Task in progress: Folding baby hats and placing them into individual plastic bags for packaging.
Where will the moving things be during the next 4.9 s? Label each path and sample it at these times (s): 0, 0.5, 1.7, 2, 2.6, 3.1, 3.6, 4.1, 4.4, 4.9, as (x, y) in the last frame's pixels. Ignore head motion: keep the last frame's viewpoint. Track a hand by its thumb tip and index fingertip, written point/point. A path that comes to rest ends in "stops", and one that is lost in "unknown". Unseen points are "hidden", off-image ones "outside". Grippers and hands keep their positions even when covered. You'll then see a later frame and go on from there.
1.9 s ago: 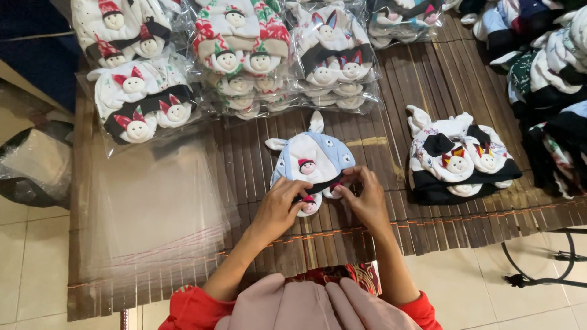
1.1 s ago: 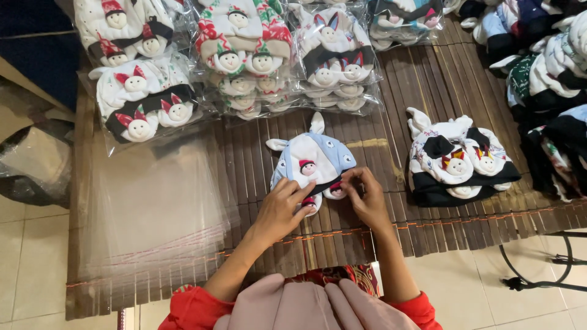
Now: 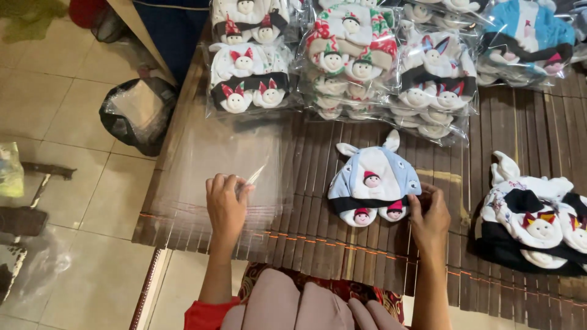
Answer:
light blue baby hat with tucked-in booties: (374, 181) (413, 192) (420, 192) (420, 192) (413, 192) (402, 191) (424, 182) (361, 243) (360, 259) (370, 236)
clear plastic bag: (229, 174) (240, 169) (314, 184) (316, 178) (310, 174) (308, 173) (315, 176) (316, 189) stops
left hand: (254, 189)/(243, 187) (274, 179)/(272, 181) (318, 228)/(324, 214) (317, 221)/(318, 213) (321, 216)/(326, 204) (314, 216)/(318, 223) (323, 219)/(330, 205) (330, 226)/(335, 206) (330, 220)/(336, 198) (321, 224)/(337, 202)
right hand: (409, 195)/(422, 186) (457, 210)/(472, 204) (356, 217)/(376, 196) (395, 219)/(413, 203) (413, 201)/(474, 180) (369, 224)/(390, 202) (417, 211)/(430, 191) (386, 288)/(375, 255) (386, 299)/(372, 267) (384, 271)/(382, 243)

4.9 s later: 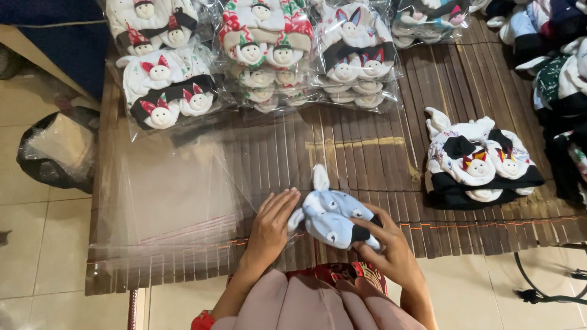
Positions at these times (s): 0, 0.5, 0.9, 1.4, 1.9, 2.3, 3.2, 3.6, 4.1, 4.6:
light blue baby hat with tucked-in booties: (337, 218) (322, 217) (328, 201) (330, 201) (328, 198) (316, 188) (308, 185) (318, 187) (320, 183) (324, 200)
clear plastic bag: (275, 188) (290, 184) (308, 182) (309, 185) (310, 184) (307, 187) (302, 183) (314, 185) (316, 179) (321, 189)
left hand: (288, 218)/(299, 193) (307, 226)/(323, 198) (320, 245)/(349, 217) (317, 243)/(340, 216) (321, 248)/(342, 219) (311, 244)/(339, 217) (300, 235)/(283, 204) (286, 229)/(294, 213) (327, 258)/(323, 254) (329, 275)/(328, 267)
right hand: (356, 248)/(349, 221) (342, 251)/(330, 223) (340, 240)/(340, 214) (349, 241)/(358, 220) (320, 246)/(327, 211) (317, 225)/(312, 196) (350, 206)/(354, 181) (363, 220)/(366, 214) (332, 250)/(328, 236) (324, 247)/(318, 220)

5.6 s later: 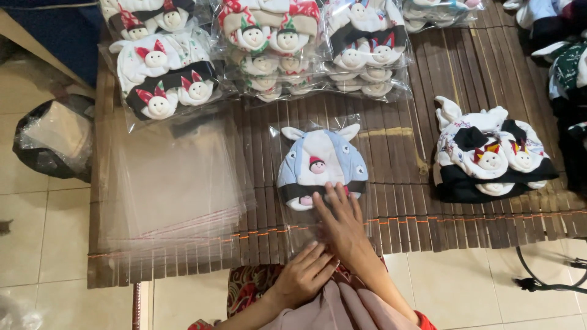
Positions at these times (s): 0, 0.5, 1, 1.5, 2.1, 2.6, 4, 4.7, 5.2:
clear plastic bag: (321, 183) (319, 185) (323, 189) (323, 189) (326, 188) (323, 186) (324, 192) (322, 188) (325, 171)
left hand: (332, 269)/(334, 259) (281, 220)/(262, 193) (277, 218)/(264, 190) (305, 227)/(302, 211) (304, 223)/(300, 199) (300, 220)/(300, 200) (288, 226)/(263, 187) (287, 226)/(262, 183) (284, 213)/(284, 193)
right hand: (317, 226)/(315, 195) (380, 212)/(382, 210) (365, 209)/(374, 192) (360, 211)/(368, 190) (308, 214)/(304, 203) (312, 219)/(301, 207) (371, 217)/(382, 193) (364, 223)/(372, 193) (372, 211)/(379, 189)

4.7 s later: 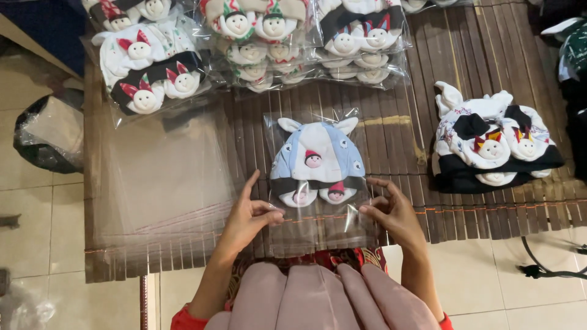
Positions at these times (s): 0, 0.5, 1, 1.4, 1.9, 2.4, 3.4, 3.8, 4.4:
light blue baby hat with tucked-in booties: (317, 160) (316, 158) (315, 153) (318, 153) (324, 153) (321, 163) (324, 153) (336, 149) (465, 16)
clear plastic bag: (317, 176) (316, 159) (315, 153) (318, 153) (322, 152) (319, 161) (325, 151) (334, 147) (466, 15)
left hand: (281, 216)/(256, 173) (276, 203)/(274, 183) (274, 193)/(272, 178) (277, 179)/(233, 154) (289, 186)/(251, 151) (289, 189)/(273, 159) (294, 175)/(297, 160) (314, 171)/(313, 159) (296, 147)/(299, 127)
right hand: (361, 211)/(369, 180) (368, 199)/(375, 177) (360, 193)/(362, 189) (357, 178)/(371, 170) (359, 180)/(381, 166) (362, 192)/(397, 164) (403, 189)/(396, 156) (347, 181)/(357, 162) (467, 51)/(477, 49)

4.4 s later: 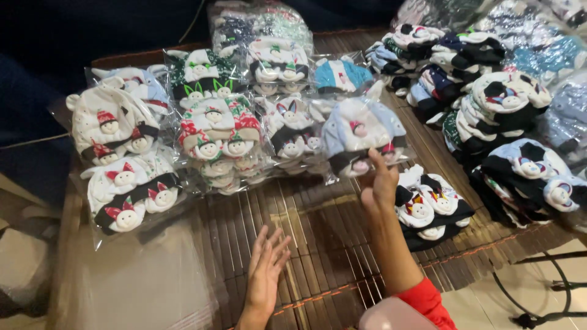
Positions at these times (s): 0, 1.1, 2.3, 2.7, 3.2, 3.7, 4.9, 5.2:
light blue baby hat with tucked-in booties: (362, 133) (344, 76) (353, 90) (353, 90) (353, 90) (353, 90) hidden hidden
clear plastic bag: (362, 133) (344, 76) (353, 91) (353, 91) (353, 91) (353, 91) hidden hidden
white floral baby hat: (429, 204) (429, 204) (426, 208) (433, 207) (361, 239) (292, 263) stops
white bootie with doll face: (444, 201) (444, 201) (443, 205) (444, 201) (374, 237) (311, 256) (349, 248) (362, 255)
white bootie with doll face: (415, 210) (415, 210) (417, 213) (429, 205) (351, 248) (280, 283) (266, 286) (266, 286)
left hand: (267, 247)/(267, 228) (242, 265)/(245, 249) (377, 257)/(388, 256) (418, 215)/(420, 212) (348, 208)/(366, 211) (247, 233)/(228, 214) (304, 286)/(306, 279) (304, 277)/(300, 274)
right hand: (372, 153)/(379, 149) (349, 85)/(388, 92) (422, 229)/(416, 218) (465, 221)/(456, 213) (378, 278)/(366, 264) (294, 306)/(286, 287) (372, 256)/(364, 250) (370, 276)/(376, 269)

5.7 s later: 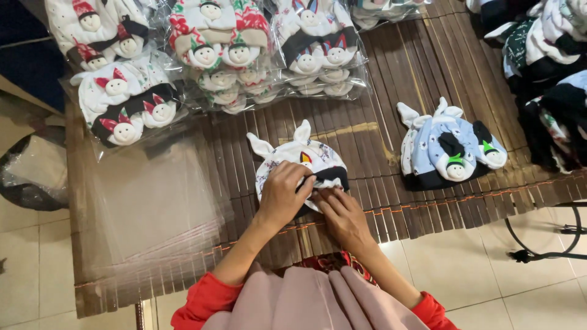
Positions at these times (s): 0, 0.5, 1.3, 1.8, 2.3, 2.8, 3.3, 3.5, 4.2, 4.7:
white bootie with doll face: (323, 191) hidden hidden (326, 206) (329, 205) (330, 204) (328, 204) (329, 204) (342, 192) hidden
white bootie with doll face: (270, 183) (283, 186) (296, 192) (298, 195) (299, 194) (299, 193) (299, 193) (299, 193) (288, 189) (293, 187)
left hand: (313, 178)/(311, 176) (316, 198)/(317, 186) (292, 212)/(285, 179) (292, 217)/(284, 181) (291, 214)/(285, 181) (291, 214)/(286, 181) (291, 215)/(286, 181) (291, 215)/(286, 181) (291, 211)/(272, 179) (286, 207)/(278, 202)
right hand: (319, 207)/(311, 197) (324, 211)/(321, 202) (326, 221)/(310, 202) (347, 224)/(332, 199) (348, 221)/(336, 219) (344, 193)/(355, 197) (341, 197)/(359, 189) (343, 196)/(359, 188) (293, 214)/(282, 192) (319, 192)/(313, 189)

